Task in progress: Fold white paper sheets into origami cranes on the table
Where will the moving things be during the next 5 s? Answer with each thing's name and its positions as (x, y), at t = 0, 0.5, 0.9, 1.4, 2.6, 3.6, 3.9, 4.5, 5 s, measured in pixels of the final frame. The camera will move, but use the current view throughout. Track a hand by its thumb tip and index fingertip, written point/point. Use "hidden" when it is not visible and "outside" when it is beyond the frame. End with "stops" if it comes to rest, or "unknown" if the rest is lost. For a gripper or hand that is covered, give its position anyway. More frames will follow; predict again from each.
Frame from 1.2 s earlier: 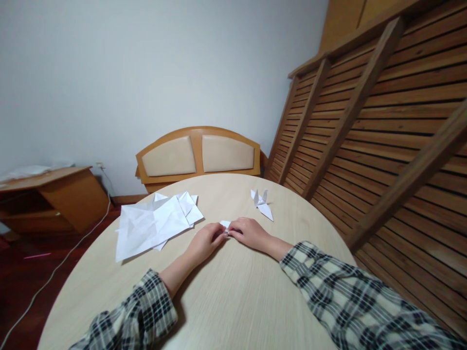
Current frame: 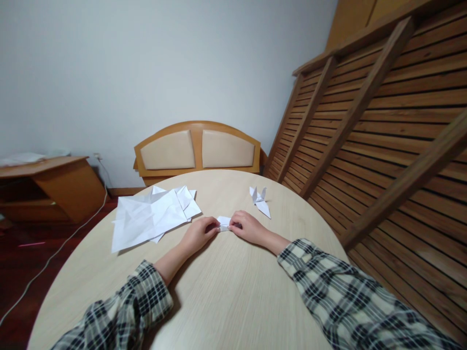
white paper being folded into a crane: (224, 223) (223, 223) (224, 222) (220, 224) (222, 224) (220, 227) (219, 228) (223, 221) (226, 213)
left hand: (218, 229)/(219, 228) (217, 229)/(221, 228) (217, 230)/(222, 230) (199, 223)/(208, 217) (205, 219)/(210, 218) (203, 227)/(213, 221) (201, 227)/(211, 219) (195, 207)/(200, 207) (214, 219)/(207, 203)
right hand: (230, 228)/(230, 230) (231, 227)/(225, 230) (234, 227)/(226, 230) (235, 227)/(226, 230) (245, 216)/(239, 216) (231, 230)/(227, 230) (230, 235)/(225, 235) (235, 217)/(232, 219) (235, 211)/(235, 213)

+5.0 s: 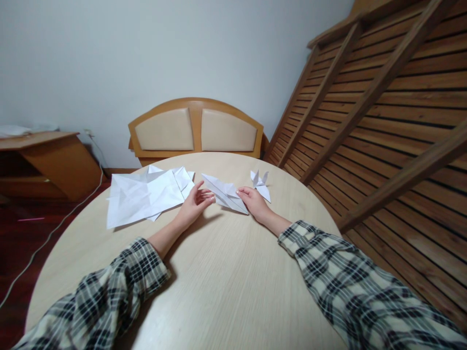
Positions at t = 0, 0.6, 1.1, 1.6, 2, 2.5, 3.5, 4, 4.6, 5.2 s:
white paper being folded into a crane: (225, 194) (219, 202) (218, 201) (220, 194) (215, 196) (219, 208) (221, 212) (223, 213) stops
left hand: (213, 199)/(206, 183) (218, 204)/(214, 208) (217, 202)/(211, 209) (225, 204)/(227, 203) (212, 196)/(211, 203) (216, 205)/(213, 214) (215, 212)/(219, 207) (217, 209)/(220, 208) (207, 216)/(218, 215) (212, 217)/(220, 215)
right hand: (235, 192)/(234, 195) (223, 205)/(224, 203) (222, 206)/(224, 205) (229, 204)/(225, 200) (227, 204)/(221, 200) (222, 210)/(216, 206) (226, 210)/(222, 207) (229, 195)/(231, 208) (227, 209)/(235, 218) (232, 228)/(231, 218)

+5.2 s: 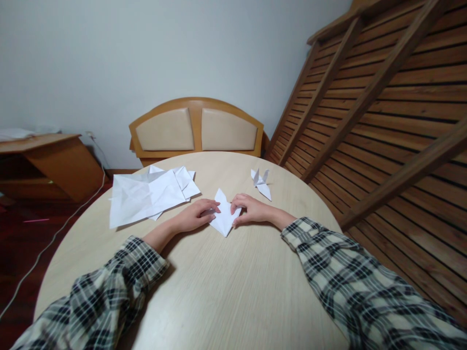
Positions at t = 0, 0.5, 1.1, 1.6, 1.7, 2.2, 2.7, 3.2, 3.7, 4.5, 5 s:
left hand: (214, 216)/(221, 213) (217, 217)/(221, 214) (217, 218)/(221, 208) (214, 211)/(216, 211) (214, 210)/(217, 211) (212, 211)/(220, 207) (214, 200)/(213, 208) (210, 194)/(215, 204) (210, 202)/(218, 201) (217, 208)/(216, 211) (216, 209)/(215, 211)
right hand: (233, 226)/(232, 216) (231, 219)/(232, 216) (232, 210)/(234, 212) (231, 202)/(233, 204) (229, 207)/(231, 205) (234, 208)/(224, 209) (230, 201)/(233, 207) (230, 194)/(237, 204) (233, 192)/(237, 201) (228, 197)/(233, 205) (227, 198)/(232, 206)

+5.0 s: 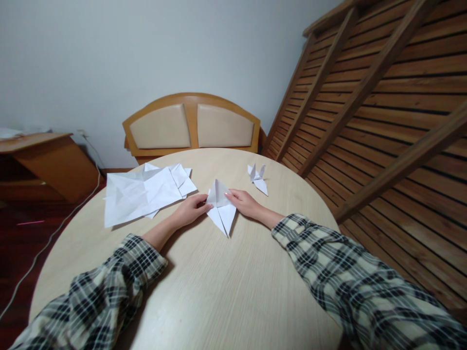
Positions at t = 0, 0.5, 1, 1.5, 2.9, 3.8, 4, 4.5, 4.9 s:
left hand: (213, 205)/(212, 208) (212, 203)/(209, 209) (211, 204)/(207, 209) (210, 203)/(204, 209) (211, 204)/(214, 201) (212, 206)/(212, 189) (212, 207)/(210, 183) (211, 207)/(211, 191) (211, 207)/(211, 195)
right hand: (224, 194)/(229, 202) (226, 201)/(223, 202) (227, 198)/(222, 199) (225, 200)/(221, 201) (222, 207)/(223, 204) (224, 206)/(215, 191) (224, 206)/(214, 190) (225, 206)/(213, 192) (224, 206)/(216, 198)

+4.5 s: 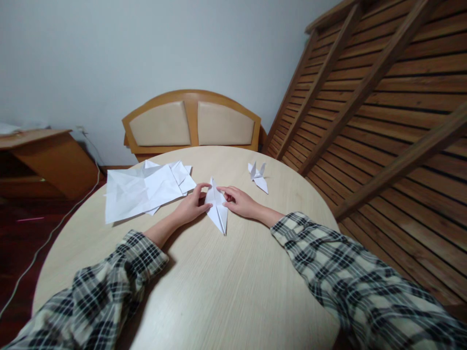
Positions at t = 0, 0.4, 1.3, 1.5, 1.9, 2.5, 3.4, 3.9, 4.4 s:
left hand: (212, 204)/(212, 188) (212, 204)/(211, 193) (216, 209)/(217, 198) (217, 214)/(217, 198) (218, 217)/(218, 197) (218, 216)/(218, 196) (218, 214)/(219, 198) (210, 204)/(219, 202) (213, 209)/(219, 203)
right hand: (225, 204)/(214, 189) (224, 203)/(216, 196) (222, 204)/(218, 200) (221, 207)/(217, 200) (220, 214)/(215, 201) (220, 215)/(215, 202) (228, 199)/(225, 198) (225, 203)/(223, 203) (222, 208)/(221, 209)

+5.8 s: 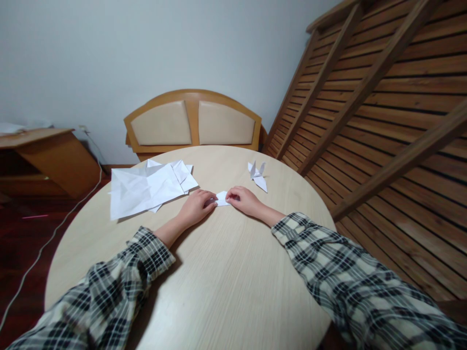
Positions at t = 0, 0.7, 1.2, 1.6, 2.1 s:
left hand: (216, 203)/(218, 200) (213, 203)/(223, 205) (220, 208)/(229, 207) (221, 210)/(223, 210) (216, 207)/(217, 209)

